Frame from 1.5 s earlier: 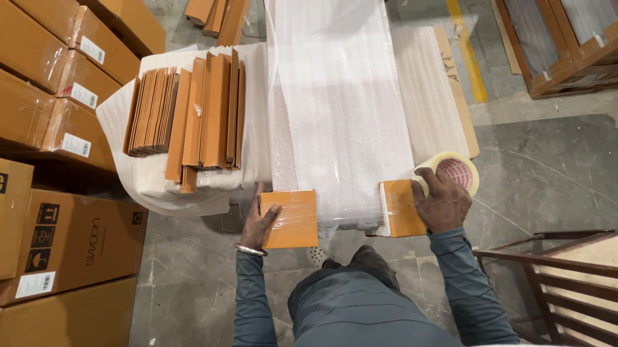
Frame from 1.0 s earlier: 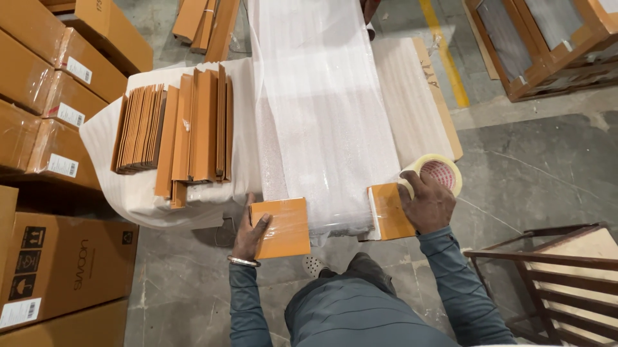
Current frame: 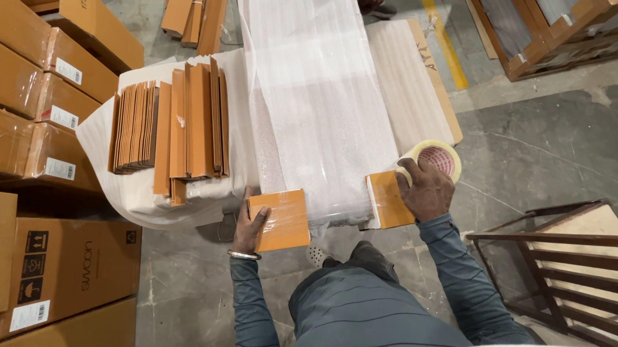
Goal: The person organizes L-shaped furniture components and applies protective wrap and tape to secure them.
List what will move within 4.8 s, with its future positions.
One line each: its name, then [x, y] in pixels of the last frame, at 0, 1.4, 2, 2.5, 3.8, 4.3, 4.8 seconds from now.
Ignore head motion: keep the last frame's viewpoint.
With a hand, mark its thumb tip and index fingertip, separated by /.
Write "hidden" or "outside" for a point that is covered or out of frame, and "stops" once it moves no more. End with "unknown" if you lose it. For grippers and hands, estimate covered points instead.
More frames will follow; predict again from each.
roll of clear packing tape: [434, 162] [432, 162] [431, 164] [429, 163] [426, 156] [319, 127] [312, 121]
left hand: [267, 208]/[249, 189] [264, 209]/[247, 190] [260, 206]/[244, 187] [262, 203]/[245, 185] [264, 202]/[249, 186] [264, 205]/[249, 187] [171, 175]/[169, 172]
right hand: [397, 174]/[403, 163] [396, 173]/[400, 163] [395, 177]/[400, 167] [394, 179]/[398, 166] [391, 172]/[394, 161] [298, 151]/[301, 140] [298, 145]/[298, 139]

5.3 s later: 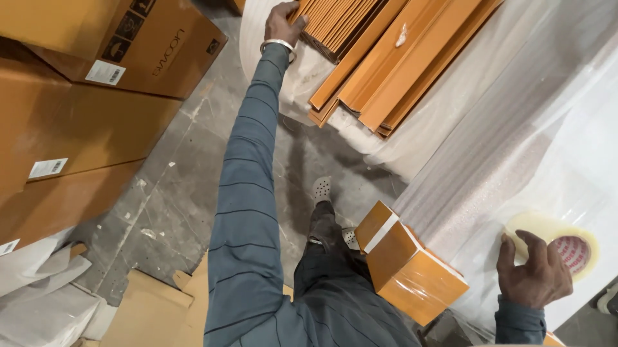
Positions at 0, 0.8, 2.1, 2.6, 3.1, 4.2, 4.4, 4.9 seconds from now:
roll of clear packing tape: [558, 248] [551, 247] [544, 251] [548, 243] [562, 245] [564, 235] [563, 241] [576, 275]
orange L-shaped cardboard edge protector: hidden hidden [296, 11] [288, 1] [600, 178] outside stops
orange L-shaped cardboard edge protector: hidden hidden [299, 13] [295, 4] [595, 185] outside stops
left hand: [305, 16]/[293, 1] [304, 20]/[296, 9] [293, 24]/[286, 6] [281, 26]/outside [480, 146]/[528, 131] [466, 252]/[473, 216] [468, 248]/[477, 214] [470, 245]/[476, 213]
right hand: [510, 242]/[519, 244] [504, 241]/[515, 243] [499, 244]/[509, 246] [500, 234]/[510, 235] [516, 239]/[524, 238] [517, 234]/[528, 228] [517, 239]/[528, 234] [526, 262]/[548, 257]

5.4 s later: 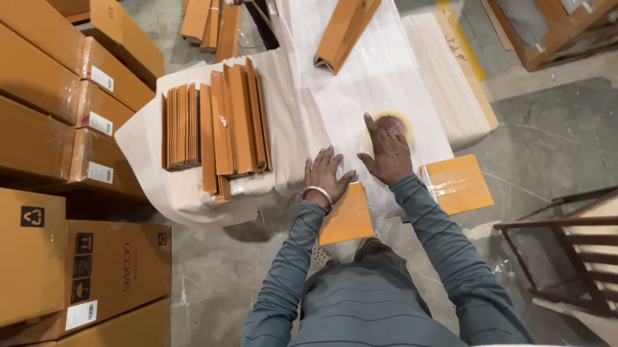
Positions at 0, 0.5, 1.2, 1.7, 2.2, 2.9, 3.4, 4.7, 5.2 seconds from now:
left hand: [354, 173]/[340, 155] [347, 177]/[334, 159] [340, 177]/[329, 161] [337, 172]/[325, 159] stops
right hand: [360, 156]/[369, 114] [434, 160]/[450, 135] [440, 176]/[445, 160] [439, 178]/[443, 162] stops

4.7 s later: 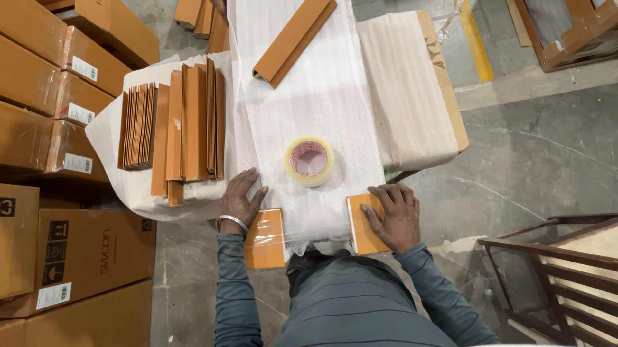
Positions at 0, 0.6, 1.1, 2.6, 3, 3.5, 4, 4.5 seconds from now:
orange L-shaped cardboard edge protector: [294, 38] [294, 38] [294, 38] [294, 38] [293, 39] [287, 41] [261, 59] [426, 194]
left hand: [267, 188]/[257, 174] [267, 188]/[257, 174] [267, 187]/[257, 173] [282, 125]/[273, 118] [280, 74]/[256, 47] [263, 85]/[244, 67] [250, 108]/[230, 89] [340, 240]/[337, 202]
right hand: [365, 208]/[371, 191] [364, 207]/[372, 191] [364, 207]/[371, 191] [363, 205]/[370, 188] [362, 207]/[369, 189] [360, 208]/[368, 190] [357, 207]/[364, 189] [382, 226]/[395, 179]

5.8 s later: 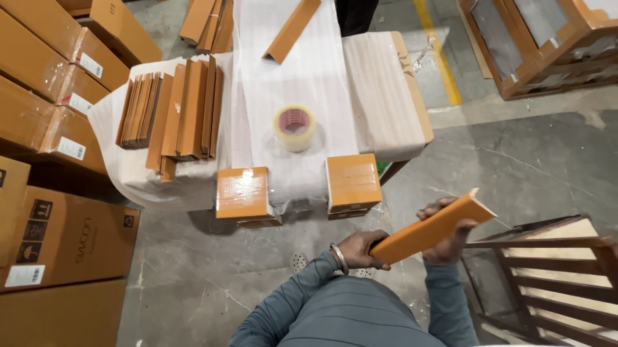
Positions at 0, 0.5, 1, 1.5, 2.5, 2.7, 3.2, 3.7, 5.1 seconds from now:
orange L-shaped cardboard edge protector: [433, 229] [433, 196] [387, 206] [363, 187] [363, 197] [362, 197] [362, 199] stops
left hand: [389, 269]/[390, 241] [401, 238]/[380, 220] [364, 207]/[357, 181] [376, 198]/[363, 175] [375, 203]/[367, 184] [375, 205]/[368, 184] [375, 204]/[368, 184] [374, 206]/[367, 186] [369, 210]/[365, 185]
right hand: [475, 225]/[445, 205] [393, 222]/[418, 201] [376, 222]/[380, 193] [350, 200]/[353, 182] [350, 206]/[347, 201] [349, 205]/[346, 203] [352, 202]/[344, 203] [358, 202]/[347, 200] [362, 205]/[353, 195]

